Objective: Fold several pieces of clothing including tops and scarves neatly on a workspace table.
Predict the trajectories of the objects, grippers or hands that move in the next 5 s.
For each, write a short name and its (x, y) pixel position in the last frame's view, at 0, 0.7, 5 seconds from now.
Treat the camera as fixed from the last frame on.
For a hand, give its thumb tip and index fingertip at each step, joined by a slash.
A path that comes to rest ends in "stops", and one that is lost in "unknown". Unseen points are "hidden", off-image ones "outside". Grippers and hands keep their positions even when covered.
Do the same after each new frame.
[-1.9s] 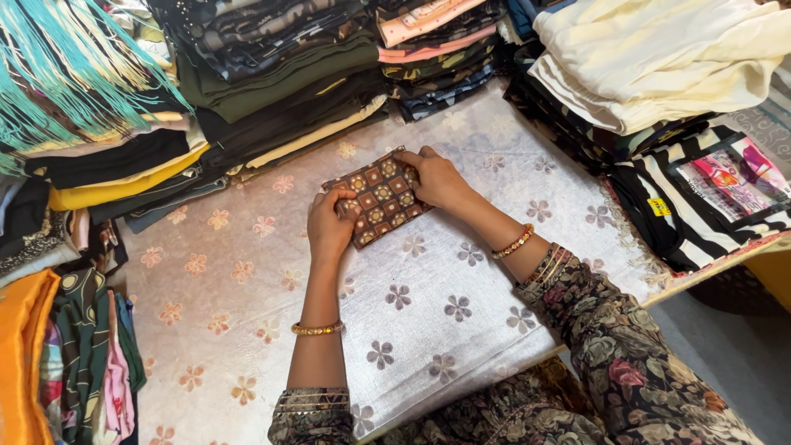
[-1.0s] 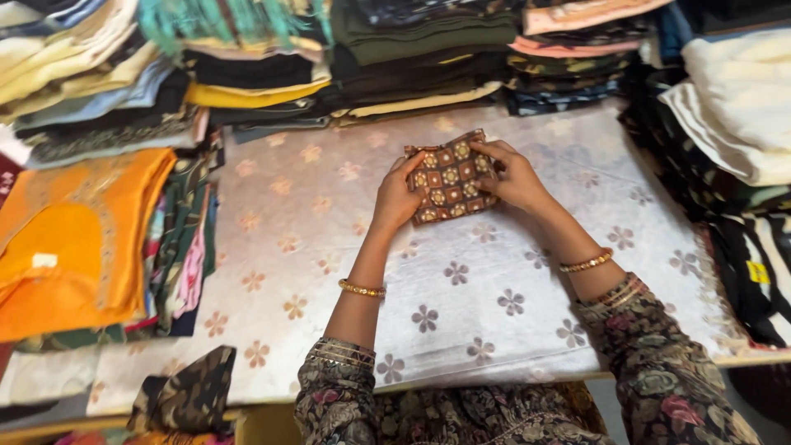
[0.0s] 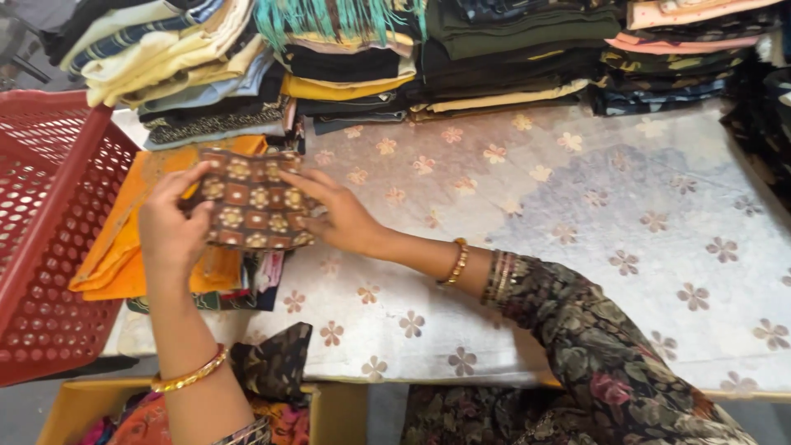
brown patterned folded cloth: (253, 200) (198, 159) (298, 128)
left hand: (209, 207)/(209, 165) (213, 168)/(211, 148) (197, 243)/(203, 224)
right hand: (303, 226)/(277, 170) (257, 215)/(245, 159) (546, 209)/(537, 186)

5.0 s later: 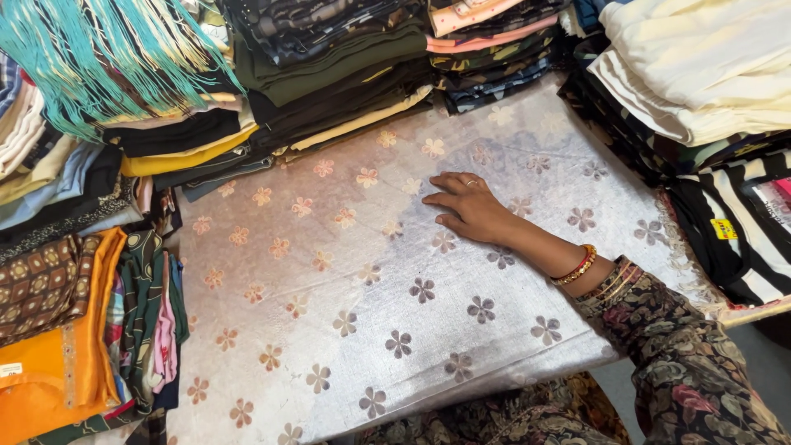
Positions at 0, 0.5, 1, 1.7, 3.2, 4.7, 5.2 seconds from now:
orange and pink paisley scarf: hidden (329, 176) (390, 268) (386, 163) (383, 242) (402, 200) (438, 187)
left hand: (91, 361)/(95, 337) (385, 265)/(377, 228) (341, 385)/(310, 314) (208, 286)/(190, 262) (321, 237)/(313, 202) (251, 162)/(253, 154) (350, 200)/(349, 178)
right hand: (438, 222)/(425, 201) (437, 223)/(424, 177) (469, 165)/(467, 132) (561, 101)/(555, 86) (495, 160)/(487, 139) (576, 30)/(578, 7) (489, 80)/(481, 70)

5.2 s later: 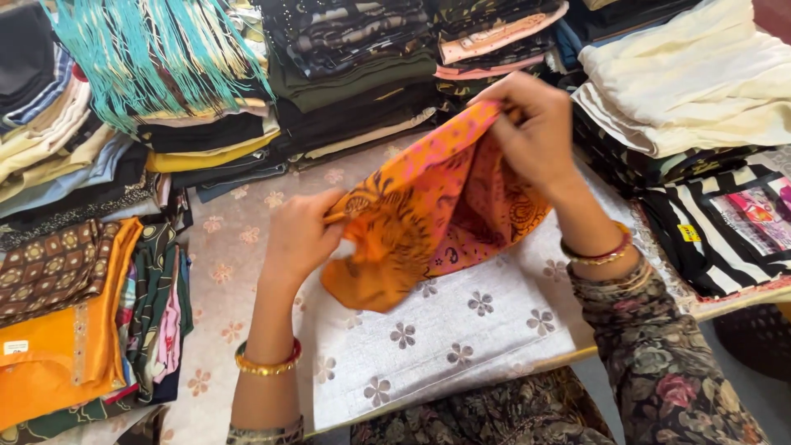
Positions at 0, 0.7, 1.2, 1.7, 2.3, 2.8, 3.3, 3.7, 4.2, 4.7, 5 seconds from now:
orange and pink paisley scarf: (433, 210) (429, 225) (407, 223) (434, 146) (412, 203) (424, 224) (419, 222) (430, 210) (449, 188) (477, 188) (502, 188)
left hand: (350, 218)/(351, 199) (332, 203)/(339, 194) (167, 208)/(169, 199) (20, 205)/(31, 197) (155, 229)/(106, 219) (393, 231)/(383, 182) (398, 228)/(389, 186) (419, 233)/(418, 218) (377, 233)/(364, 209) (378, 253)/(391, 239) (332, 302)/(342, 291)
right hand: (481, 117)/(474, 108) (476, 162)/(468, 123) (599, 134)/(596, 108) outside (647, 273)/(608, 280) (415, 205)/(409, 187) (416, 212)/(403, 182) (476, 160)/(455, 153) (559, 113)/(561, 111) (600, 91)/(609, 89) (642, 79)/(656, 81)

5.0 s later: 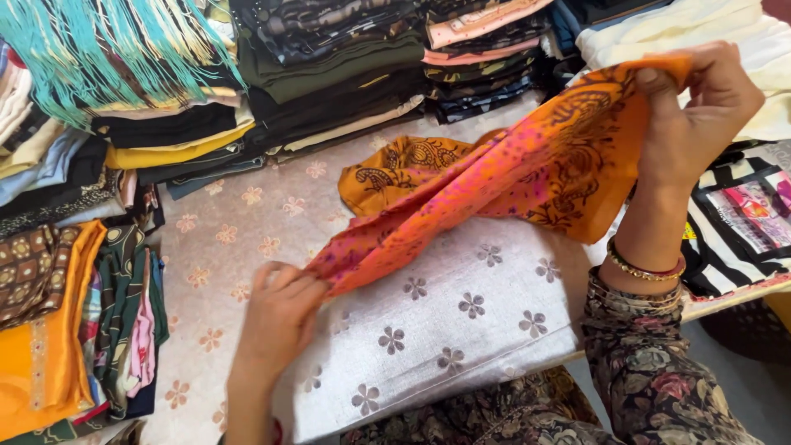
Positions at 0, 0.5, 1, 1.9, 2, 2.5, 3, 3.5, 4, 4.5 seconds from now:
orange and pink paisley scarf: (494, 179) (386, 161) (346, 176) (406, 208) (411, 222) (422, 263) (417, 262) (413, 236) stops
left hand: (319, 302)/(328, 290) (42, 294)/(51, 298) (47, 248)/(49, 240) (229, 323)/(213, 300) (257, 337)/(243, 299) (307, 298)/(309, 268) (307, 201)/(273, 173) (309, 175)/(292, 140) (343, 202)/(320, 175) (383, 260)/(383, 217)
right hand: (643, 62)/(657, 64) (641, 16)/(673, 10) (701, 15)/(700, 15) (616, 202)/(617, 197) (612, 229)/(610, 222) (538, 225)/(523, 199) (470, 150)/(472, 119) (461, 127)/(450, 98) (453, 154)/(457, 123) (459, 247)/(438, 211)

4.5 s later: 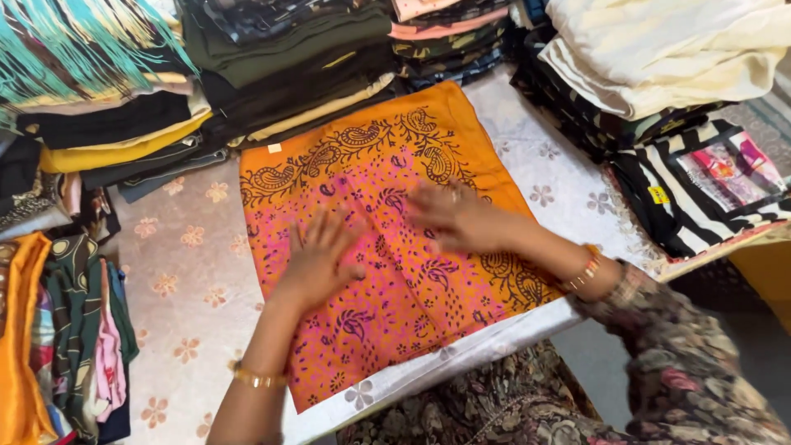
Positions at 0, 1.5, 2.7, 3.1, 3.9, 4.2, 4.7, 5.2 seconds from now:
orange and pink paisley scarf: (386, 241) (390, 242) (367, 193) (370, 191) (371, 191) (370, 193) (367, 194) (360, 204)
left hand: (361, 267)/(357, 221) (291, 385)/(292, 371) (308, 309)/(325, 254) (282, 285)/(288, 235) (250, 210)/(248, 204) (267, 219)/(239, 202) (266, 220)/(248, 220) (264, 215)/(251, 194)
right hand: (439, 246)/(414, 210) (554, 274)/(543, 265) (484, 242)/(453, 206) (500, 209)/(472, 184) (482, 128)/(484, 121) (473, 151)/(480, 112) (472, 147)/(481, 131) (438, 162)/(436, 131)

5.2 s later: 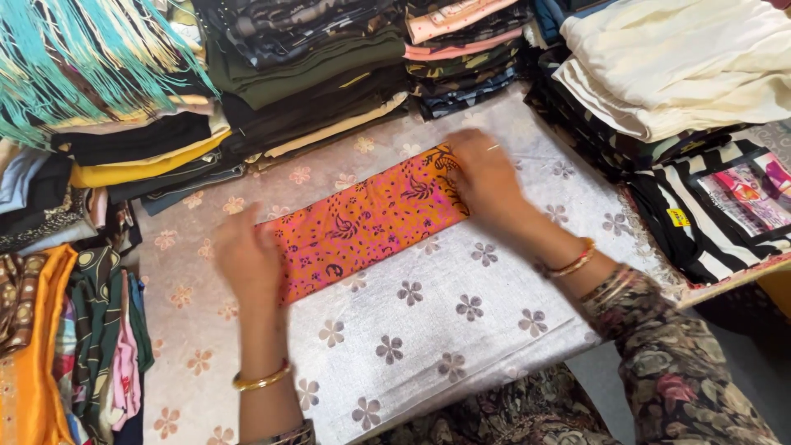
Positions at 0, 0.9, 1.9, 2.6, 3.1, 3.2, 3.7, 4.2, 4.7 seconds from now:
orange and pink paisley scarf: (368, 219) (373, 217) (374, 223) (328, 246) stops
left hand: (274, 229)/(262, 208) (326, 243)/(299, 211) (408, 239)/(396, 206) (289, 241)/(247, 204) (260, 253)/(239, 219) (287, 238)/(277, 211) (314, 241)/(292, 215) (287, 267)/(245, 232) (287, 270)/(253, 226)
right hand: (446, 177)/(444, 148) (460, 173)/(470, 132) (472, 175)/(469, 126) (366, 199)/(363, 167) (349, 262)/(330, 215) (344, 269)/(323, 224) (347, 253)/(335, 211) (362, 238)/(355, 187) (363, 240)/(349, 195)

